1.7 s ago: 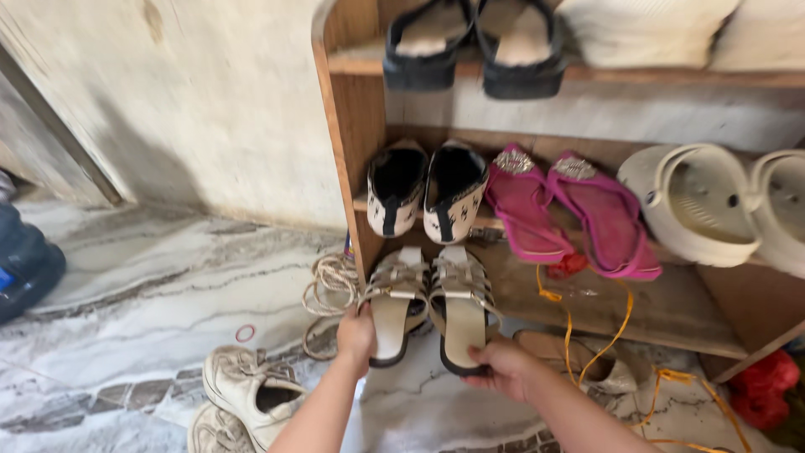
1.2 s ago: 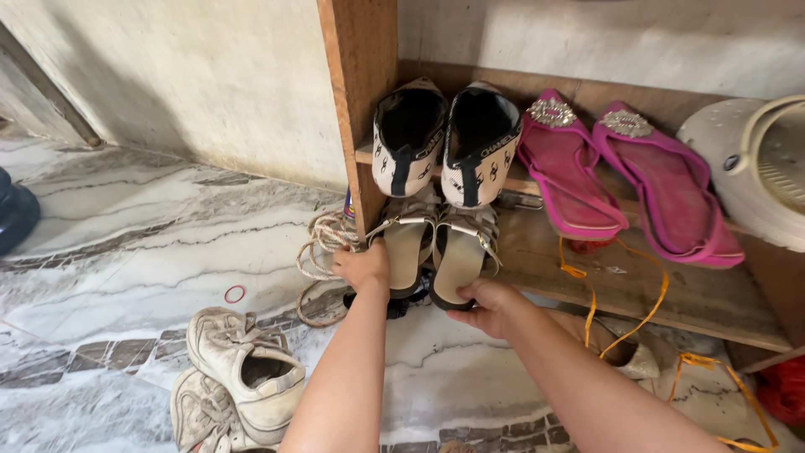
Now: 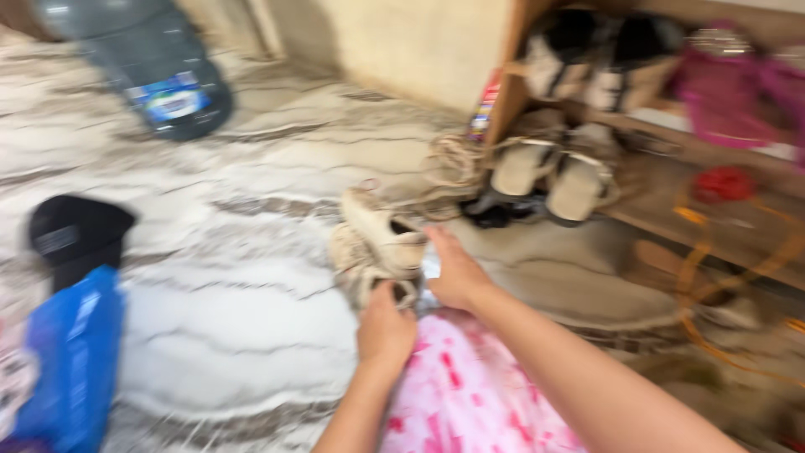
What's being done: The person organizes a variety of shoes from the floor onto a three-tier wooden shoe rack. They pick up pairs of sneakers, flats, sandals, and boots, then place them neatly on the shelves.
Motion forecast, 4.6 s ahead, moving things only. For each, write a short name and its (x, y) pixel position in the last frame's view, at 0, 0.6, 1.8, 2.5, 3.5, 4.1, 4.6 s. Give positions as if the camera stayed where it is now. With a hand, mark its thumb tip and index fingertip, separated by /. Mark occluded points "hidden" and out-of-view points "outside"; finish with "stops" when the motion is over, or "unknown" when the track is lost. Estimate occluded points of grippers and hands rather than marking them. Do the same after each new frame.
worn white sneaker: (361, 271) (362, 275) (395, 258) (431, 241) (686, 217) (630, 204) (636, 197)
worn white sneaker: (384, 230) (399, 238) (448, 238) (562, 294) (784, 254) (708, 217) (709, 216)
left hand: (407, 310)/(387, 282) (397, 319)/(396, 305) (436, 272)/(438, 276) (446, 257)/(443, 256) (724, 296)/(731, 283) (639, 252)/(645, 240) (654, 250)/(661, 211)
right hand: (432, 282)/(430, 226) (403, 289)/(428, 247) (458, 279)/(467, 258) (580, 337)/(604, 310) (761, 310)/outside (679, 252)/(709, 242) (673, 252)/(720, 221)

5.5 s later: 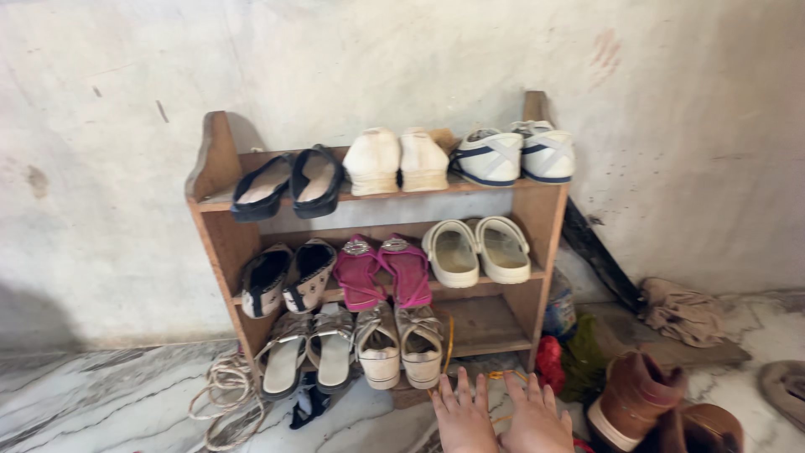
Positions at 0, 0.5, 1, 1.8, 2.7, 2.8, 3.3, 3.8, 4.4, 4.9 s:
beige heeled sandal: (415, 395) (415, 395) (468, 360) (499, 401) stops
beige heeled sandal: hidden hidden hidden (527, 417) (527, 417) (527, 417) (527, 417) (527, 417) (540, 448) (536, 434)
orange cord: (453, 359) (453, 359) (453, 359) (489, 403) outside outside (456, 440) (406, 449) (390, 434) (390, 434)
red and white cloth: (552, 437) (552, 437) (536, 442) outside outside outside outside outside outside outside
left hand: (493, 428)/(478, 376) (493, 447)/(488, 415) (477, 402)/(463, 367) (484, 424)/(483, 426) outside outside outside/(503, 444) outside outside/(475, 430) outside/(480, 416)
right hand: (502, 446)/(509, 372) outside/(540, 437) outside/(531, 430) outside/(540, 443) (527, 447)/(508, 417) outside/(487, 432) outside outside outside/(546, 448) outside/(559, 441)

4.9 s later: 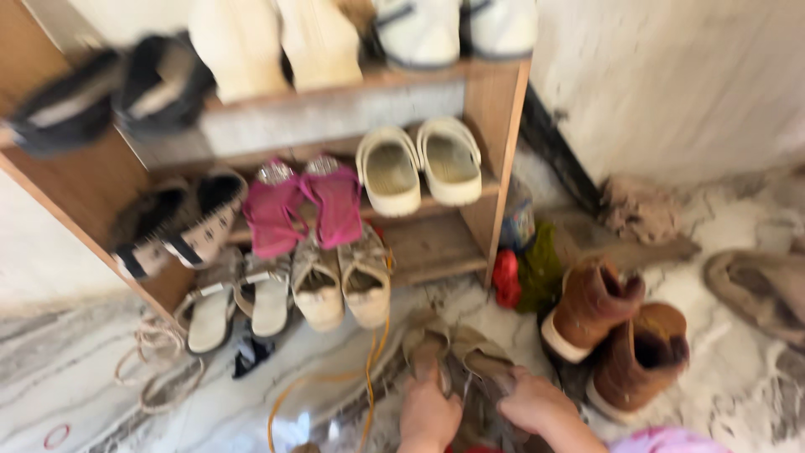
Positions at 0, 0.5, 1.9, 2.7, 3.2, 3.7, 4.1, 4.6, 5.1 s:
beige heeled sandal: (428, 352) (380, 246) (412, 251) (404, 236) (408, 254) stops
beige heeled sandal: (484, 365) (453, 237) (460, 250) (445, 228) (452, 245) stops
brown leather boot: (639, 361) (639, 361) (639, 361) (639, 361) (639, 361) (639, 361) (639, 361) (648, 345) (650, 354)
left hand: (459, 394)/(427, 349) (432, 294)/(403, 254) (443, 301)/(421, 268) (432, 261)/(419, 240) (433, 308)/(408, 255) (477, 353)/(463, 283) (562, 364)/(571, 295) (582, 353)/(608, 305) (566, 350)/(569, 325)
right hand: (503, 402)/(511, 362) (468, 275)/(471, 256) (481, 292)/(478, 262) (449, 267)/(459, 238) (466, 297)/(459, 247) (520, 343)/(519, 284) (589, 358)/(614, 291) (588, 371)/(625, 334) (600, 383)/(639, 341)

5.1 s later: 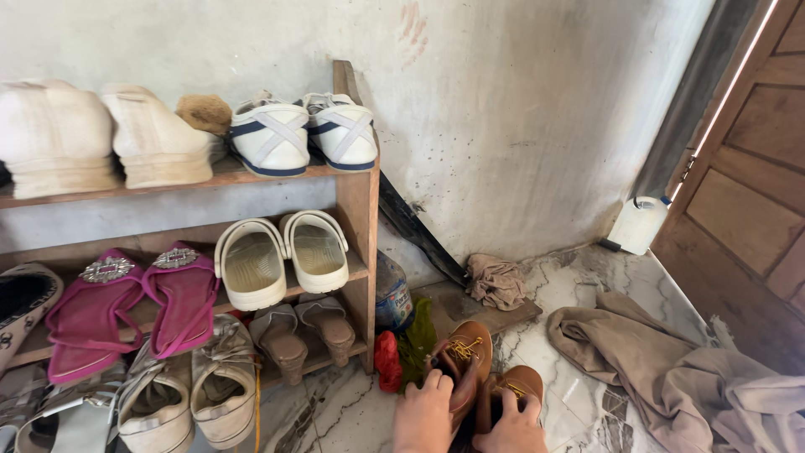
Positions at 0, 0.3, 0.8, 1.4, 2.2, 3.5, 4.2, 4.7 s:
brown leather boot: (460, 365) (432, 388) outside (272, 442) outside (47, 258) (68, 282) (68, 282)
brown leather boot: (513, 403) (504, 411) (472, 443) (368, 415) (303, 376) (157, 255) (171, 258) (171, 258)
left hand: (443, 414)/(444, 388) (418, 424)/(419, 408) outside outside outside (67, 248)/(36, 203) (115, 341)/(35, 287) (89, 434)/outside
right hand: (479, 442)/(505, 391) (479, 441)/(490, 417) outside/(480, 433) (369, 450)/(391, 424) outside/(380, 416) (123, 269)/(147, 223) (134, 300)/(172, 225) (149, 385)/(189, 300)

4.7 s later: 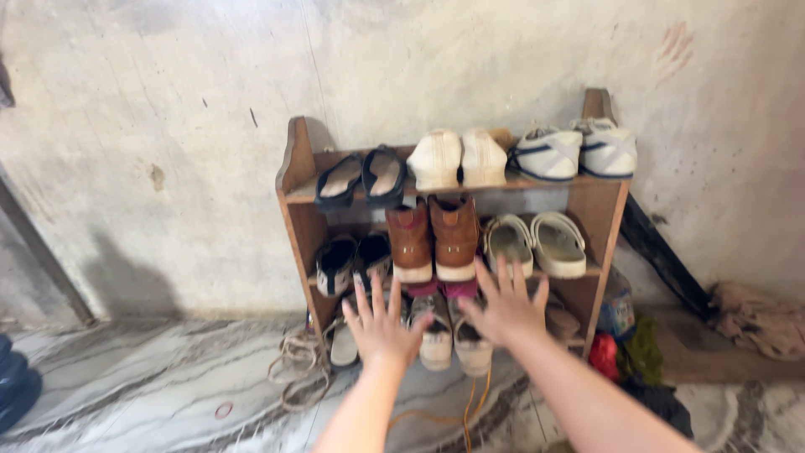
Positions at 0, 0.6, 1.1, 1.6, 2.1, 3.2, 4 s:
left hand: (431, 317)/(392, 277) (411, 268)/(365, 222) (398, 428)/(360, 390) (401, 432)/(367, 391) (396, 437)/(361, 402) (431, 301)/(388, 260) (412, 414)/(375, 380)
right hand: (461, 301)/(479, 259) (491, 243)/(518, 193) (506, 383)/(525, 340) (508, 397)/(527, 357) (520, 395)/(538, 357) (500, 281)/(521, 237) (487, 361)/(506, 322)

